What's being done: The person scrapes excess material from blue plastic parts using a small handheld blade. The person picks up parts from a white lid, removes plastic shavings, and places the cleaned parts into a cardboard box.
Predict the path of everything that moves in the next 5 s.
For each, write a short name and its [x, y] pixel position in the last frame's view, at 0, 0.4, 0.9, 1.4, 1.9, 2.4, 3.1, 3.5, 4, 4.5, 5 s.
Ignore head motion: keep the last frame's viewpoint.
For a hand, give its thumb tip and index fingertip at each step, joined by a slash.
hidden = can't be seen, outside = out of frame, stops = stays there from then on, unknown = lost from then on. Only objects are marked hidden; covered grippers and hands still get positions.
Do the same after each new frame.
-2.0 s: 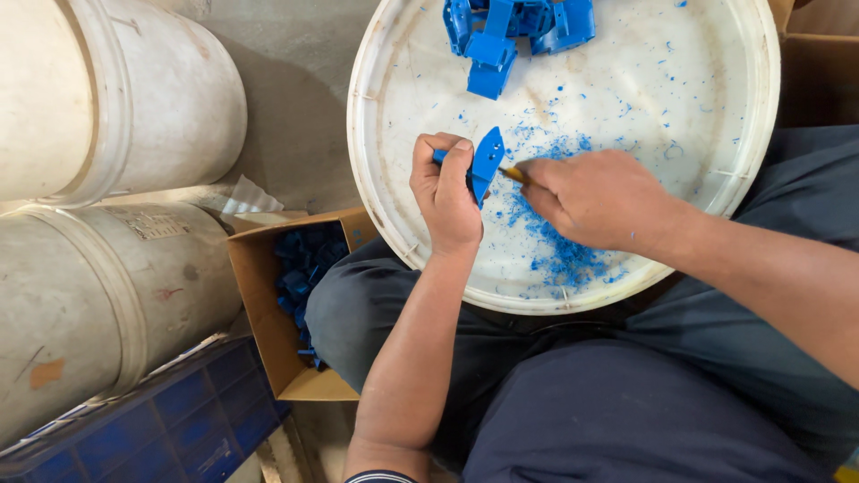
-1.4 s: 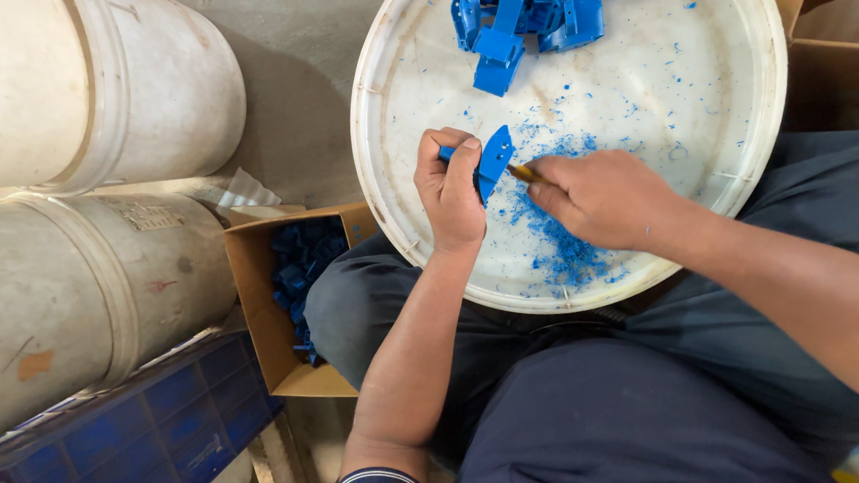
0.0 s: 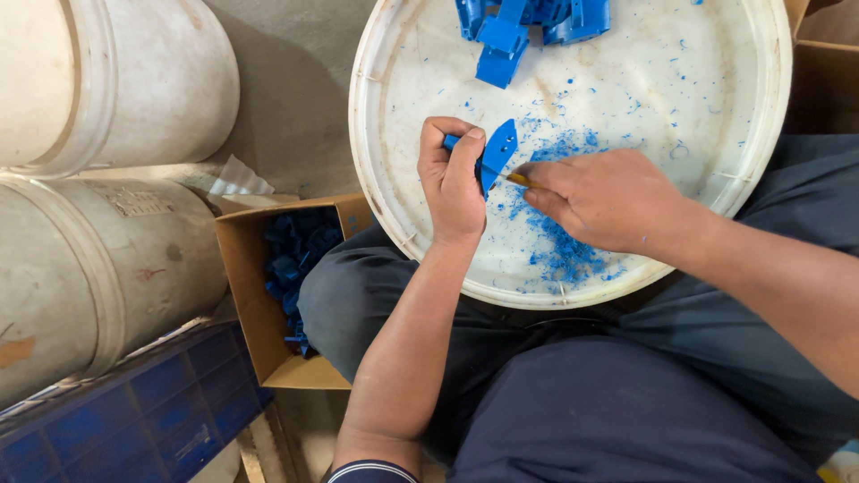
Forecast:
blue plastic part: [495, 156] [492, 160] [491, 162] [491, 165] [487, 175] [491, 155] [498, 163] [492, 165] [493, 167] [496, 169] [505, 175]
yellow utility knife: [522, 180] [537, 176] [522, 171] [516, 195] [514, 208] [555, 177] [526, 180] [533, 191] [520, 204] [524, 202] [572, 160]
left hand: [475, 135]/[470, 136] [471, 140]/[464, 135] [468, 140]/[465, 137] [469, 144]/[464, 136] [467, 155]/[464, 135] [470, 135]/[475, 119] [481, 136]/[478, 146] [477, 141]/[469, 147] [478, 143]/[471, 148] [480, 144]/[470, 151] [490, 148]/[480, 153]
right hand: [531, 198]/[535, 186] [550, 191]/[538, 168] [535, 190]/[538, 175] [527, 210]/[519, 186] [524, 227]/[511, 199] [548, 174]/[524, 168] [534, 199]/[544, 184] [536, 212]/[538, 193] [527, 218]/[523, 220] [532, 222]/[523, 196] [563, 183]/[583, 185]

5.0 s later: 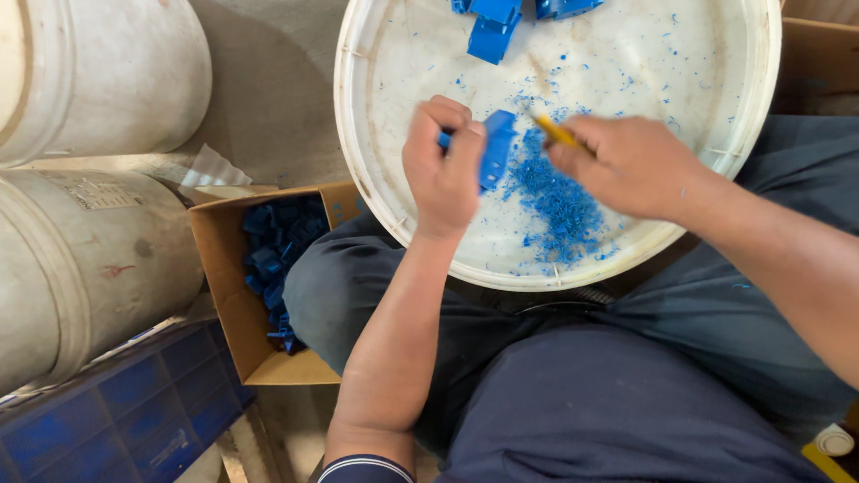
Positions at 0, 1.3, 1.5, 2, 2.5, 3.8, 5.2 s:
yellow utility knife: [558, 133] [533, 157] [533, 159] [530, 153] [529, 148] [545, 137] [539, 142]
left hand: [476, 120]/[465, 125] [524, 195]/[516, 127] [523, 196]/[516, 132] [542, 172]/[514, 119] [540, 165]/[512, 117] [541, 171]/[503, 107] [540, 170]/[511, 112]
right hand: [550, 157]/[570, 159] [542, 169]/[544, 150] [539, 169]/[545, 148] [552, 161]/[539, 139] [551, 156]/[536, 136] [554, 147]/[548, 135] [546, 154]/[545, 135]

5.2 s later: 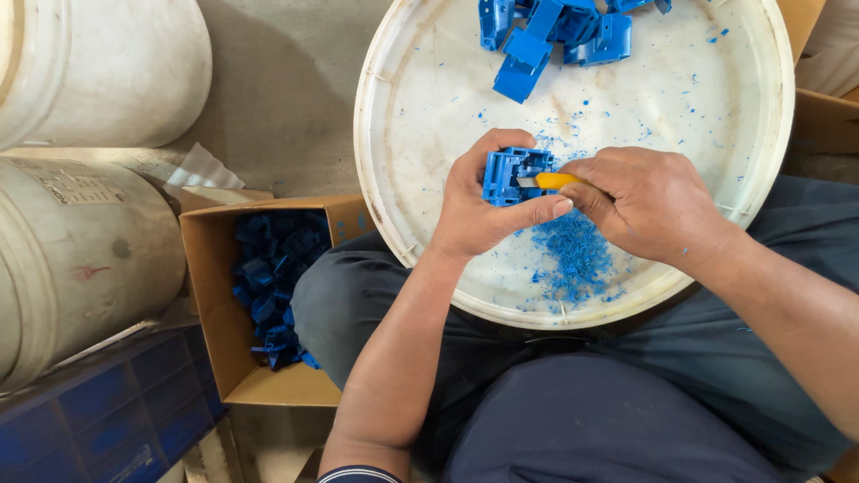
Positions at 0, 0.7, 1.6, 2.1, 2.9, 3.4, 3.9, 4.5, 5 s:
yellow utility knife: [558, 181] [558, 180] [558, 181] [555, 180] [552, 168] [558, 177] [557, 176] [555, 172] [551, 165]
left hand: [562, 207]/[538, 152] [563, 206]/[536, 151] [563, 204]/[539, 152] [560, 205]/[536, 153] [559, 187]/[525, 144] [546, 190]/[536, 150] [547, 193]/[538, 153] [567, 196]/[529, 151] [570, 199]/[528, 148]
right hand: [565, 193]/[563, 176] [566, 191]/[563, 176] [565, 190]/[564, 176] [566, 190]/[564, 176] [567, 174]/[557, 169] [568, 176]/[571, 182] [564, 176]/[570, 183] [569, 181]/[563, 160] [567, 180]/[554, 156]

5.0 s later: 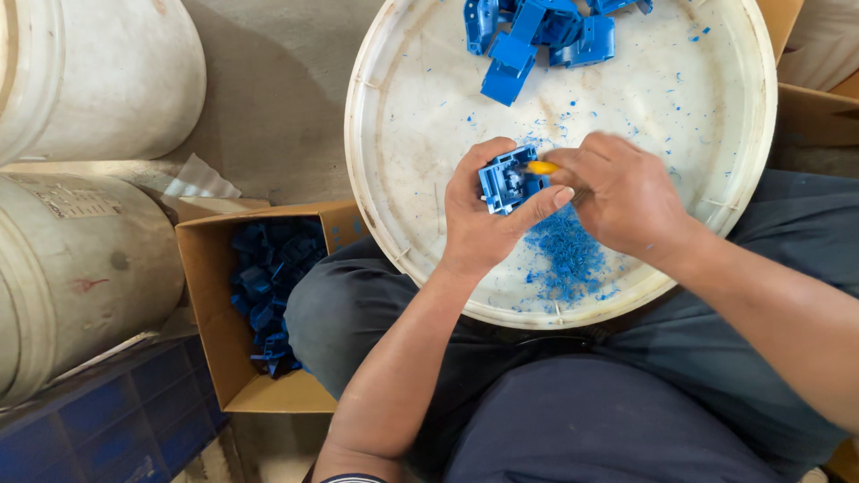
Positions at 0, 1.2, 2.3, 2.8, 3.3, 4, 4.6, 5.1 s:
yellow utility knife: [544, 168] [543, 173] [549, 169] [546, 172] [543, 171] [541, 183] [551, 188] [547, 192]
left hand: [563, 202]/[519, 152] [562, 191]/[526, 151] [559, 193]/[520, 146] [558, 195]/[522, 146] [559, 194]/[523, 147] [544, 206]/[521, 155] [545, 224]/[534, 164] [548, 219]/[534, 163]
right hand: [560, 182]/[546, 159] [561, 193]/[556, 187] [568, 184]/[553, 160] [568, 190]/[546, 157] [571, 186]/[547, 159] [552, 188]/[542, 175] [554, 202]/[558, 178] [555, 204]/[550, 183]

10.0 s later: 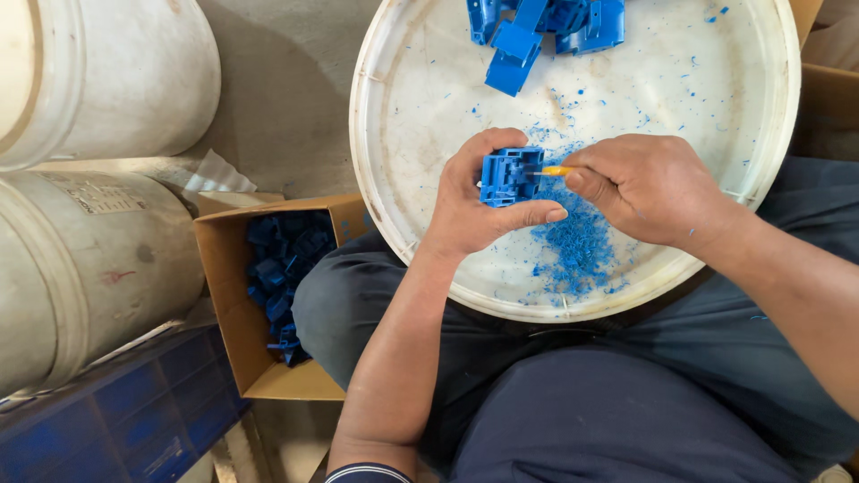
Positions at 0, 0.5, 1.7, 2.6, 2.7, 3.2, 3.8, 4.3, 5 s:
blue plastic part: [510, 177] [515, 182] [558, 224] [531, 219] [537, 215] [501, 218] [506, 225] [535, 231] [552, 248]
yellow utility knife: [560, 170] [554, 184] [583, 214] [604, 228] [603, 214] [595, 216] [573, 243] [621, 209] [602, 232]
left hand: [558, 216]/[526, 145] [557, 221]/[533, 153] [563, 259]/[547, 206] [541, 190]/[534, 182] [546, 192]/[535, 186] [519, 213]/[509, 193] [523, 215]/[509, 198] [514, 194]/[517, 178] [537, 198]/[557, 193]
right hand: [566, 180]/[568, 169] [561, 196]/[566, 178] [560, 231]/[560, 184] [562, 270]/[574, 224] [558, 260]/[576, 218] [606, 219]/[587, 214] [578, 250]/[574, 248] [594, 223]/[596, 196] [560, 253]/[614, 239]

